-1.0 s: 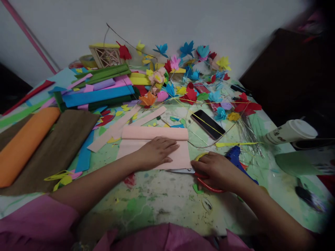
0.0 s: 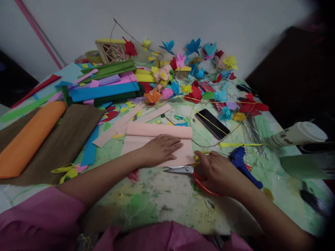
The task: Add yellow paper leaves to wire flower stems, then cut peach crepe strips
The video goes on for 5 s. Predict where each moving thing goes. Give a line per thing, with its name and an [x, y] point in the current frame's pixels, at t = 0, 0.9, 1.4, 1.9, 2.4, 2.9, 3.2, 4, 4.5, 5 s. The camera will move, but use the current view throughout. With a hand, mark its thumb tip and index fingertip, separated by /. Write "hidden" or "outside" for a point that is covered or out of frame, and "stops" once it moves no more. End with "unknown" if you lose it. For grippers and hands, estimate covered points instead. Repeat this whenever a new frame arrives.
scissors with red and yellow handles: [190, 169] [184, 169] [181, 169] [177, 168] stops
left hand: [175, 159]/[182, 145] [176, 159]/[182, 147] [177, 157]/[183, 146] [157, 153]/[164, 141] [152, 151]/[161, 141] [150, 159]/[160, 142] [140, 149]/[139, 148] [138, 156]/[137, 157] [137, 156]/[139, 155] [137, 156]/[142, 154]
right hand: [197, 175]/[193, 153] [191, 173]/[182, 150] [188, 174]/[180, 150] [183, 175]/[178, 147] [182, 176]/[175, 148] [181, 174]/[174, 149] [181, 174]/[175, 148] [180, 175]/[175, 149] [181, 176]/[176, 150] [182, 174]/[176, 155]

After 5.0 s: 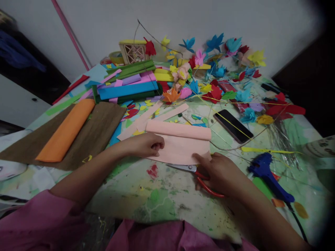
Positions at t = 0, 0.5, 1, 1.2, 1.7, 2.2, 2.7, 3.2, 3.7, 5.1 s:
scissors with red and yellow handles: [193, 168] [191, 168] [188, 167] [187, 166] [184, 165] [184, 166] [182, 165] [181, 165] [179, 165] [170, 164]
left hand: [156, 153]/[161, 151] [156, 153]/[161, 151] [156, 153]/[161, 151] [156, 153]/[161, 151] [158, 154]/[162, 148] [152, 159]/[167, 139] [153, 159]/[168, 140] [152, 159]/[167, 139] [151, 159]/[166, 139] [148, 155]/[165, 138]
right hand: [200, 176]/[194, 156] [199, 174]/[192, 149] [197, 172]/[189, 148] [196, 172]/[190, 148] [190, 175]/[187, 146] [191, 175]/[186, 147] [190, 173]/[184, 147] [189, 171]/[182, 148] [187, 171]/[180, 148] [179, 170]/[171, 147]

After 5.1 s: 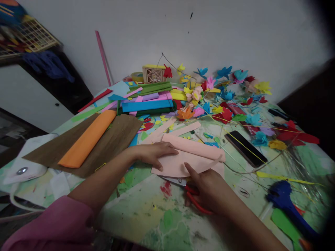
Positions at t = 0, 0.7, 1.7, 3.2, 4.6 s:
scissors with red and yellow handles: [183, 182] [179, 180] [206, 177] [236, 164] [238, 164]
peach crepe paper strip: hidden hidden hidden [163, 131] [154, 135]
left hand: [163, 171]/[179, 154] [163, 170]/[179, 155] [163, 171]/[178, 157] [165, 139]/[166, 129] [183, 166]/[176, 172]
right hand: [193, 190]/[185, 164] [187, 189]/[180, 163] [214, 186]/[209, 159] [244, 172]/[249, 159] [215, 175]/[217, 181]

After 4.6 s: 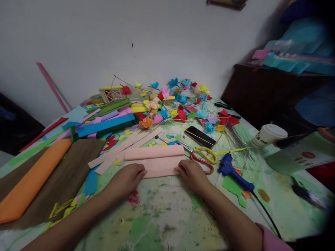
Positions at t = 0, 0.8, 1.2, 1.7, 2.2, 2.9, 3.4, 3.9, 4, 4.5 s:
left hand: [146, 170]/[142, 178] [143, 172]/[136, 179] [141, 171]/[133, 177] [135, 171]/[136, 175] [172, 205]/[173, 179] [170, 205]/[171, 180] [163, 203]/[160, 174] [143, 201]/[141, 175] [141, 201]/[137, 175] [137, 173]/[134, 164]
right hand: [177, 168]/[180, 172] [175, 166]/[179, 170] [174, 166]/[180, 170] [175, 166]/[179, 170] [175, 166]/[179, 170] [157, 218]/[154, 173] [159, 214]/[158, 171] [166, 205]/[169, 169] [169, 204]/[173, 169] unknown

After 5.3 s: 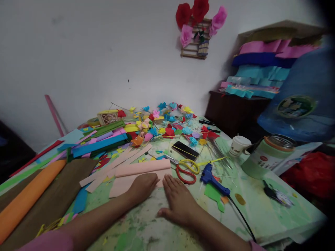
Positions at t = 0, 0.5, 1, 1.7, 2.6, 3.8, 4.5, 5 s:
scissors with red and yellow handles: [178, 164] [178, 163] [184, 163] [190, 180] [190, 185] [186, 183] stops
left hand: [158, 180]/[154, 184] [157, 180]/[156, 183] [163, 180]/[162, 182] [163, 179]/[161, 182] [163, 177]/[161, 179] [162, 177]/[164, 177] stops
right hand: [158, 213]/[163, 180] [187, 171]/[185, 166] [187, 167]/[190, 161] [188, 187]/[188, 178] [193, 190]/[191, 182] [189, 188]/[185, 179] [191, 185]/[185, 178] [191, 185]/[186, 179]

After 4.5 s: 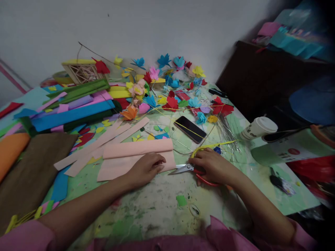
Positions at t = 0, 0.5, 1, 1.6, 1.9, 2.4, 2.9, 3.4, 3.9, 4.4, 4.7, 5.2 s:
scissors with red and yellow handles: [191, 168] [191, 168] [191, 169] [189, 169] [189, 170] [185, 170] [186, 171] [182, 171] [180, 172] [175, 172] [170, 172] [170, 174]
left hand: [162, 166]/[165, 164] [163, 163]/[165, 163] [164, 163]/[165, 162] [163, 163]/[165, 163] [163, 163]/[165, 163] [163, 163]/[165, 163] [160, 163]/[164, 158] [153, 161]/[160, 149] [153, 160]/[160, 148] [153, 161]/[160, 148] [154, 161]/[160, 148] [139, 156]/[146, 144]
right hand: [196, 174]/[189, 164] [196, 174]/[190, 166] [197, 172]/[192, 168] [192, 182]/[187, 166] [194, 177]/[188, 167] [189, 180]/[183, 166] [190, 177]/[184, 168] [185, 181]/[180, 168] [185, 176]/[180, 170] [180, 179]/[176, 172] [174, 183]/[168, 171] [175, 182]/[165, 170]

